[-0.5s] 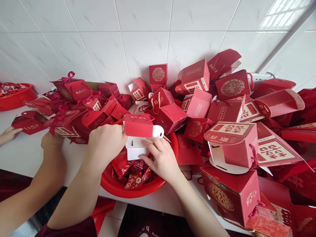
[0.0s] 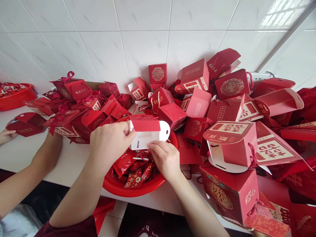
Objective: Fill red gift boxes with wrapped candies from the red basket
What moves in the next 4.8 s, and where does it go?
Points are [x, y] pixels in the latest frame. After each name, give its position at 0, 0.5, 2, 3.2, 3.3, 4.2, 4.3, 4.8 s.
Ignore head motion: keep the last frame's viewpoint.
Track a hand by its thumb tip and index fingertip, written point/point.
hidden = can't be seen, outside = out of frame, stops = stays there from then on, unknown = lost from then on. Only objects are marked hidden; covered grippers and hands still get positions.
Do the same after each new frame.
red gift box with white interior: [147, 132] [152, 127] [127, 106] [133, 110] [132, 110] [137, 112] stops
large bright red snack packet: [123, 163] [123, 163] [123, 163] [123, 163] [123, 163] [123, 163] [123, 163] [140, 154]
left hand: [130, 130]/[124, 138] [137, 124]/[152, 111] [118, 112]/[114, 96] [125, 115]/[122, 100] [125, 115]/[122, 100] [128, 116]/[127, 102] stops
right hand: [152, 147]/[148, 146] [154, 147]/[149, 146] [156, 144]/[153, 140] [147, 154]/[143, 151] [145, 157]/[141, 157] [153, 153]/[148, 155] [143, 161]/[140, 164] [127, 160]/[123, 156]

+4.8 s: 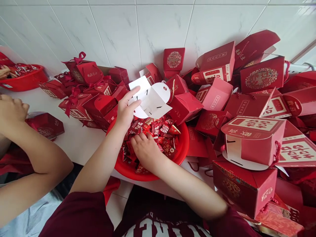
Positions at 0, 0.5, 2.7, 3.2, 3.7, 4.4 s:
red gift box with white interior: [150, 99] [144, 95] hidden [149, 123] [149, 111] [146, 100]
large bright red snack packet: [153, 140] [172, 132] [173, 140] [149, 125] hidden hidden
left hand: [142, 102]/[141, 88] [135, 98]/[133, 85] unknown
right hand: [137, 146]/[133, 142] [171, 125]/[168, 123] [173, 132]/[175, 129] [167, 110]/[166, 104] [184, 114]/[183, 111] [165, 136]/[159, 136]

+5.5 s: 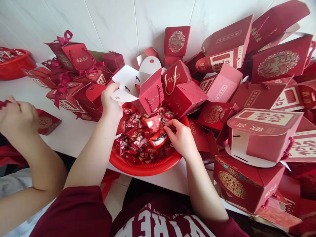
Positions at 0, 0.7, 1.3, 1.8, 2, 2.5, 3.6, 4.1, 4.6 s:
red gift box with white interior: [143, 88] [144, 89] [146, 91] [147, 92] stops
large bright red snack packet: hidden hidden [142, 92] [144, 94] [144, 95] [145, 96] [145, 98] stops
left hand: [118, 83]/[119, 83] [119, 81]/[119, 85] [122, 83]/[120, 87] [124, 83]/[120, 90] [123, 84]/[121, 90] [124, 84]/[121, 90] [125, 84]/[122, 91] [126, 86]/[123, 90] [126, 87]/[122, 91]
right hand: [166, 128]/[166, 129] [153, 154]/[151, 160] [152, 153]/[146, 144] [153, 155]/[146, 151] [153, 155]/[146, 154] [152, 154]/[149, 158] [149, 149]/[146, 154] [151, 154]/[151, 161] [149, 150]/[146, 152]

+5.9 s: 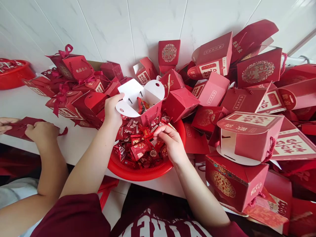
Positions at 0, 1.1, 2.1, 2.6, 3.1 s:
red gift box with white interior: [142, 101] [143, 102] [147, 113] [150, 119] [145, 105]
large bright red snack packet: [142, 105] [143, 107] [146, 115] [148, 119] [144, 111]
small red and gold wrapped candy: hidden hidden [142, 142] [166, 133] hidden
right hand: [158, 132]/[156, 134] [139, 163]/[131, 162] [140, 151]/[136, 133] [170, 141]/[184, 131] [186, 129]/[184, 117]

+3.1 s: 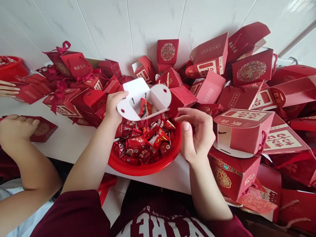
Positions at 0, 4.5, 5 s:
right hand: [186, 123]/[184, 112] [154, 144]/[146, 138] [155, 152]/[152, 155]

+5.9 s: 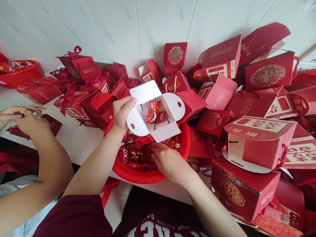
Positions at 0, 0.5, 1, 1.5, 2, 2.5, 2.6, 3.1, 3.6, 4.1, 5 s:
red gift box with white interior: [156, 113] [158, 110] [156, 109] [158, 128] [153, 125] [157, 118] [158, 117] [152, 115] [156, 113] [164, 121] [160, 120]
large bright red snack packet: [153, 112] [156, 115] [155, 114] [158, 128] [158, 122] [158, 116] [158, 116] [155, 117] [155, 114] [159, 117] hidden
small red and gold wrapped candy: [161, 117] [166, 121] [164, 119] [165, 136] hidden hidden hidden hidden hidden hidden hidden
dark red candy packet with pale print: hidden [168, 152] [175, 142] [187, 124] [152, 126] [148, 121] [148, 120] [149, 117] [150, 114] hidden hidden
left hand: [138, 98]/[130, 112] [143, 97]/[135, 111] [141, 97]/[134, 109] [150, 109]/[143, 118] [151, 106]/[147, 113] [146, 103]/[138, 113] [146, 104]/[137, 115] [142, 101]/[137, 112] [146, 102]/[150, 103] [159, 125]/[164, 98] [152, 121]/[158, 95]
right hand: [154, 153]/[152, 155] [165, 152]/[167, 147] [184, 152]/[185, 153] [203, 135]/[198, 135] [168, 123]/[150, 118] [159, 132]/[153, 137] [155, 132]/[152, 137] [167, 115]/[161, 103] [168, 128]/[187, 104] [170, 129]/[181, 111] [173, 130]/[179, 113]

